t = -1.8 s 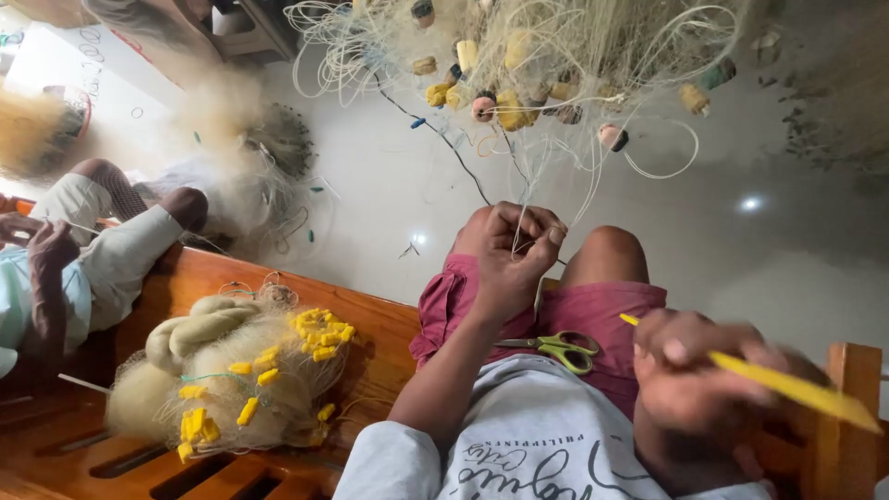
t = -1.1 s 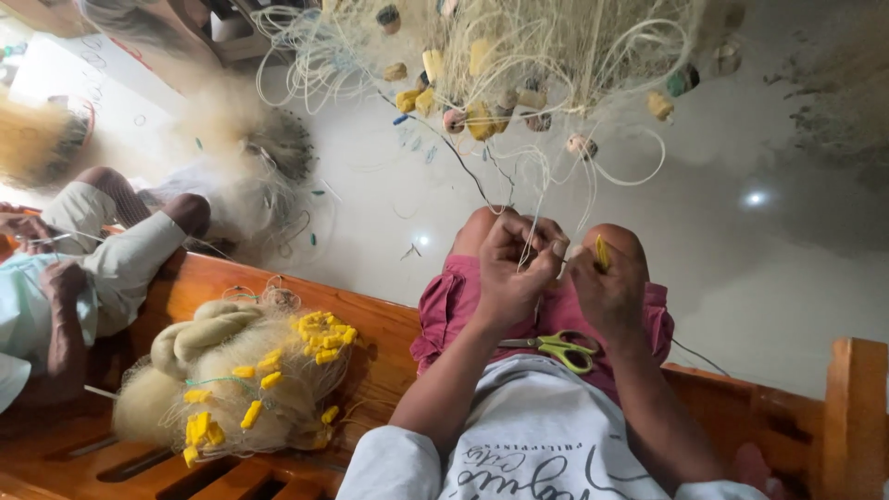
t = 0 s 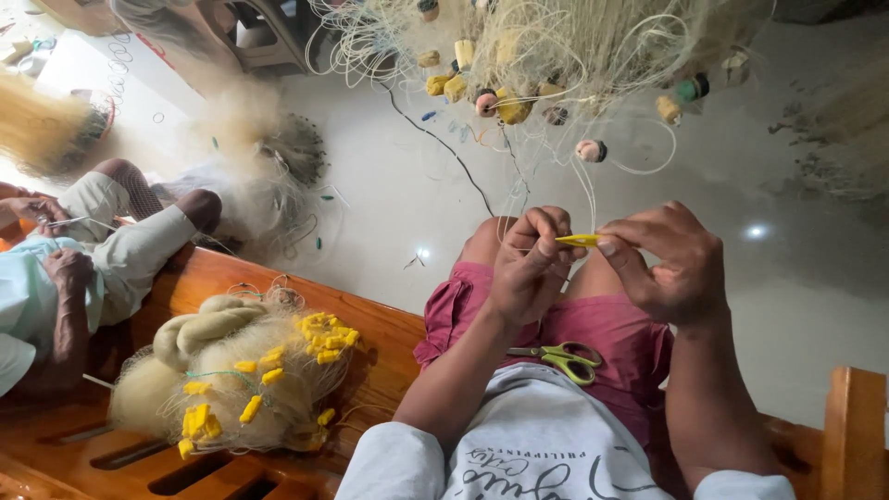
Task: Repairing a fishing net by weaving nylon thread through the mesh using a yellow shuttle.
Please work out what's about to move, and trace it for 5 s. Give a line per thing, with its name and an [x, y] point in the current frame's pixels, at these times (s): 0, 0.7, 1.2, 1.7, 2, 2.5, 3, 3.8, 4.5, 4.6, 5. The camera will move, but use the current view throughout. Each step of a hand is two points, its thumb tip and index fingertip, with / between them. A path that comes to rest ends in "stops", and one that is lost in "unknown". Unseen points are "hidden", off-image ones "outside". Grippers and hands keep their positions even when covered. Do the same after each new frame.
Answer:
yellow netting shuttle: [586, 242] [587, 291] [612, 288] [660, 400] [685, 355] [587, 269] [611, 229] [681, 349] [671, 323] [679, 315] [681, 265]
nylon fishing net with floats: [539, 67] [536, 64] [544, 83] [547, 95] [541, 87] [529, 71] [526, 64] [526, 83] [537, 84] [539, 79] [533, 67]
left hand: [551, 239]/[549, 240] [555, 244]/[574, 234] [572, 258]/[554, 253] [570, 271]/[546, 261] [574, 243]/[542, 249] [535, 238]/[534, 232] [533, 227]/[543, 236] [580, 255]/[564, 250] [582, 262]/[556, 250] [589, 254]/[560, 249] [585, 233]/[559, 230]
right hand: [601, 235]/[600, 236] [565, 323]/[651, 319] [589, 295]/[582, 286] [618, 403]/[594, 373] [633, 339]/[612, 322] [611, 264]/[570, 244] [586, 221]/[589, 218] [678, 374]/[699, 364] [621, 336]/[607, 317] [644, 312]/[625, 306] [666, 235]/[653, 238]

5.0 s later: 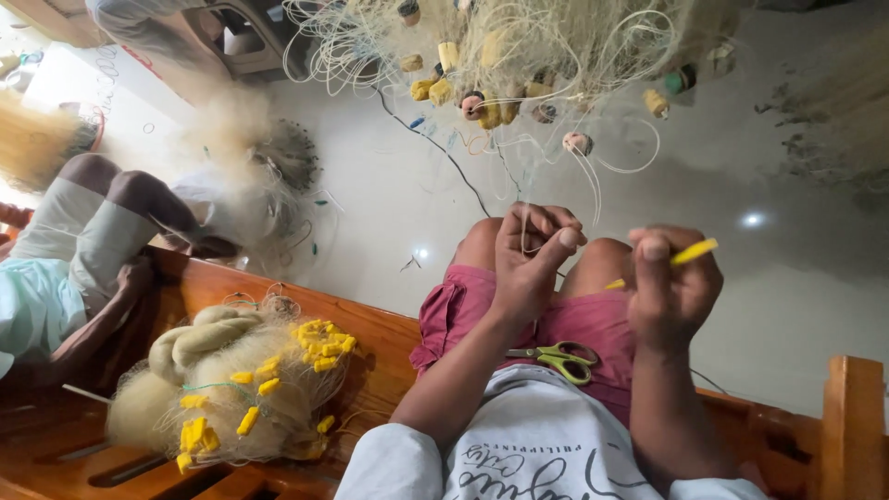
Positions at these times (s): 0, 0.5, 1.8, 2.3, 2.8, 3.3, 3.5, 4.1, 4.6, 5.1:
yellow netting shuttle: [670, 262] [679, 230] [788, 272] [792, 275] [749, 274] [729, 276] [719, 276] [688, 265] [757, 244] [775, 182]
nylon fishing net with floats: [514, 67] [524, 55] [599, 51] [613, 47] [585, 43] [559, 45] [548, 44] [528, 48] stops
left hand: [573, 232]/[547, 230] [588, 193]/[609, 217] [638, 173]/[660, 181] [666, 207]/[684, 207] [626, 227]/[621, 213] [620, 244]/[606, 219] [609, 238]/[597, 218] [587, 239]/[580, 226] [594, 245]/[587, 234] [592, 254]/[586, 240]
right hand: [653, 233]/[641, 235] [676, 198]/[668, 197] [807, 237]/[794, 239] [805, 242]/[795, 245] [751, 239]/[744, 232] [734, 241]/[732, 233] [722, 239]/[723, 232] [689, 233]/[687, 226] [779, 241]/[746, 207] [729, 205]/[656, 187]

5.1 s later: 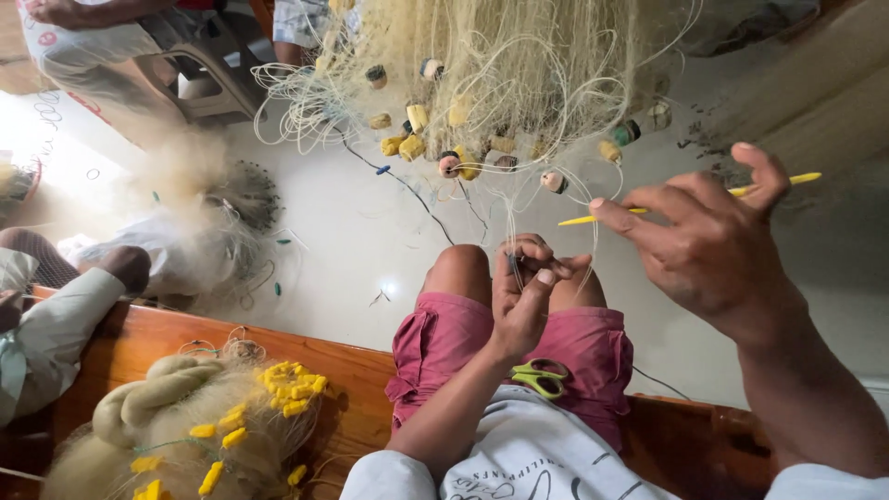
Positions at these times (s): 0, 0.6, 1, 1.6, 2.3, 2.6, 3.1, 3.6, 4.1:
yellow netting shuttle: [690, 199] [647, 206] [694, 172] [613, 223] [601, 381] [588, 245] [583, 273] [539, 458] [550, 445]
nylon fishing net with floats: [479, 97] [479, 94] [489, 95] [499, 89] [494, 89] [493, 90] [479, 91] [472, 98] [473, 103]
left hand: [548, 272]/[543, 260] [548, 274]/[540, 257] [553, 280]/[546, 263] [569, 280]/[559, 263] [514, 262]/[525, 242] [542, 269]/[526, 254] [530, 256]/[525, 257] [524, 266]/[534, 267] [520, 269]/[533, 277]
right hand: [658, 220]/[597, 208] [605, 238]/[605, 231] [615, 194]/[623, 210] [573, 267]/[564, 249] [624, 377]/[602, 370] [598, 253]/[598, 230] [562, 285]/[555, 268] [527, 448]/[533, 450] [567, 449]/[536, 431]

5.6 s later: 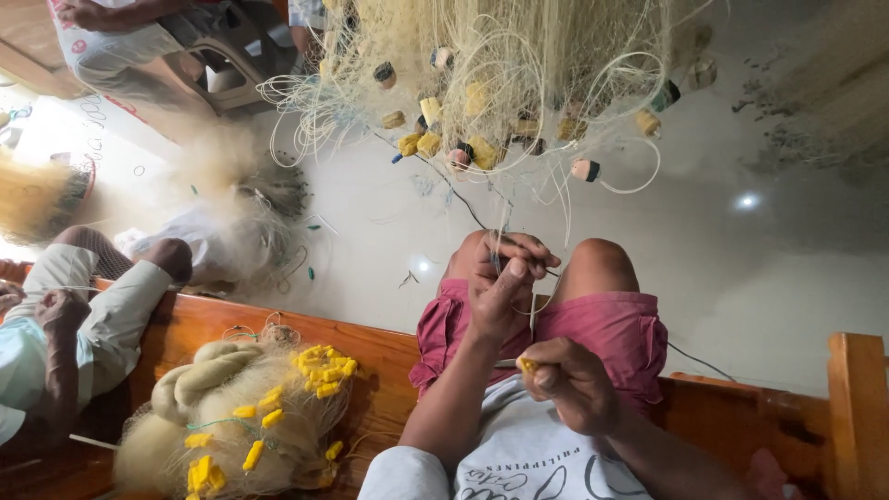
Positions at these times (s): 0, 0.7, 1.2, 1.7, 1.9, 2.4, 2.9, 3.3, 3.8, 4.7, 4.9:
yellow netting shuttle: [528, 367] [660, 213] [575, 213] [799, 352] [765, 414] [629, 315] [655, 324] [609, 420] [609, 434] [522, 280] [520, 303]
nylon fishing net with floats: [497, 86] [480, 77] [487, 65] [496, 62] [504, 67] [502, 82] [492, 84] [489, 77] [478, 67] [479, 80] [476, 84]
left hand: [521, 264]/[521, 261] [521, 228]/[524, 239] [540, 208]/[540, 220] [559, 211]/[560, 218] [561, 214]/[565, 219] [529, 208]/[547, 195] [500, 239]/[504, 234] [483, 269]/[484, 248] [495, 252]/[489, 231] [523, 265]/[507, 229] [521, 277]/[510, 245]
right hand: [541, 379]/[526, 371] [608, 225]/[599, 215] [558, 243]/[573, 183] [867, 397]/[840, 357] [742, 432]/[730, 409] [629, 327]/[609, 319] [657, 332]/[631, 325] [617, 423]/[582, 409] [611, 446]/[581, 413] [520, 283]/[515, 268] [500, 325]/[489, 314]

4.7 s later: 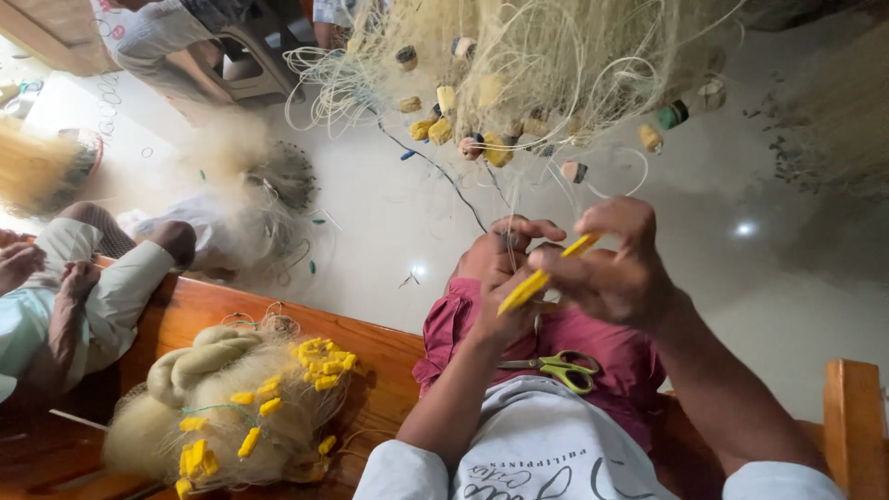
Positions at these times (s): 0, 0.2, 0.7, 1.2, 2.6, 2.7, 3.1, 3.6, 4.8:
yellow netting shuttle: [547, 274] [544, 296] [560, 270] [552, 359] [638, 157] [621, 148] [580, 234] [571, 339] [599, 376]
nylon fishing net with floats: [517, 78] [513, 82] [504, 79] [491, 66] [493, 94] [494, 94] [489, 85] [486, 75] [506, 103]
left hand: [544, 262]/[531, 225] [540, 273]/[532, 242] [565, 259]/[540, 235] [533, 242]/[503, 212] [529, 251]/[498, 241] [535, 257]/[505, 242] [527, 261]/[489, 238] [525, 238]/[479, 210] [525, 257]/[486, 245]
right hand: [545, 276]/[541, 261] [523, 316]/[513, 304] [561, 289]/[544, 267] [556, 380]/[542, 380] [590, 180]/[565, 194] [574, 189]/[559, 192] [563, 271]/[538, 258] [566, 368]/[561, 367] [589, 385]/[574, 368]

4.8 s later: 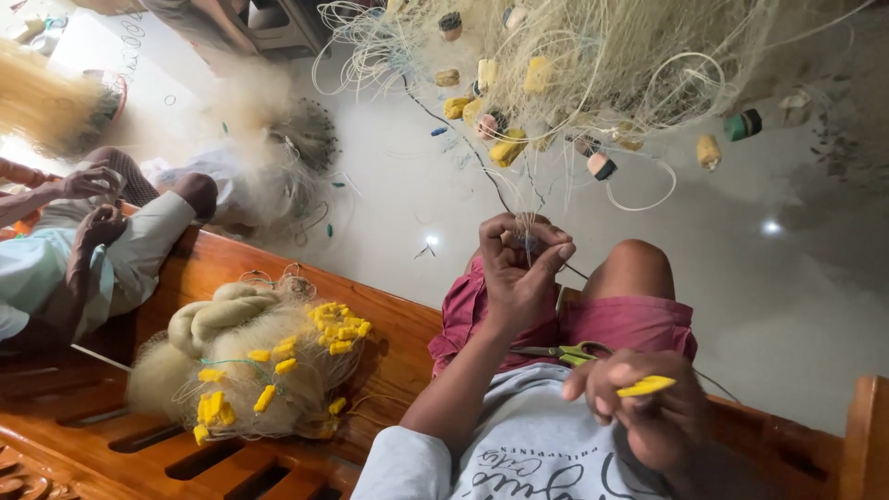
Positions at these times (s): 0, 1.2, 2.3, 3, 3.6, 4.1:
yellow netting shuttle: [643, 387] [645, 203] [779, 361] [836, 285] [629, 177] [713, 232]
nylon fishing net with floats: [567, 75] [552, 38] [608, 57] [610, 40] [590, 25] [587, 31]
left hand: [566, 248]/[526, 231] [551, 208]/[542, 200] [598, 198]/[605, 214] [541, 217]/[550, 204] [493, 227]/[504, 220] [506, 210]/[518, 201]
right hand: [631, 396]/[616, 376] [614, 215]/[612, 184] [755, 370]/[740, 353] [865, 285]/[862, 271] [627, 141]/[589, 130] [712, 191]/[702, 183]

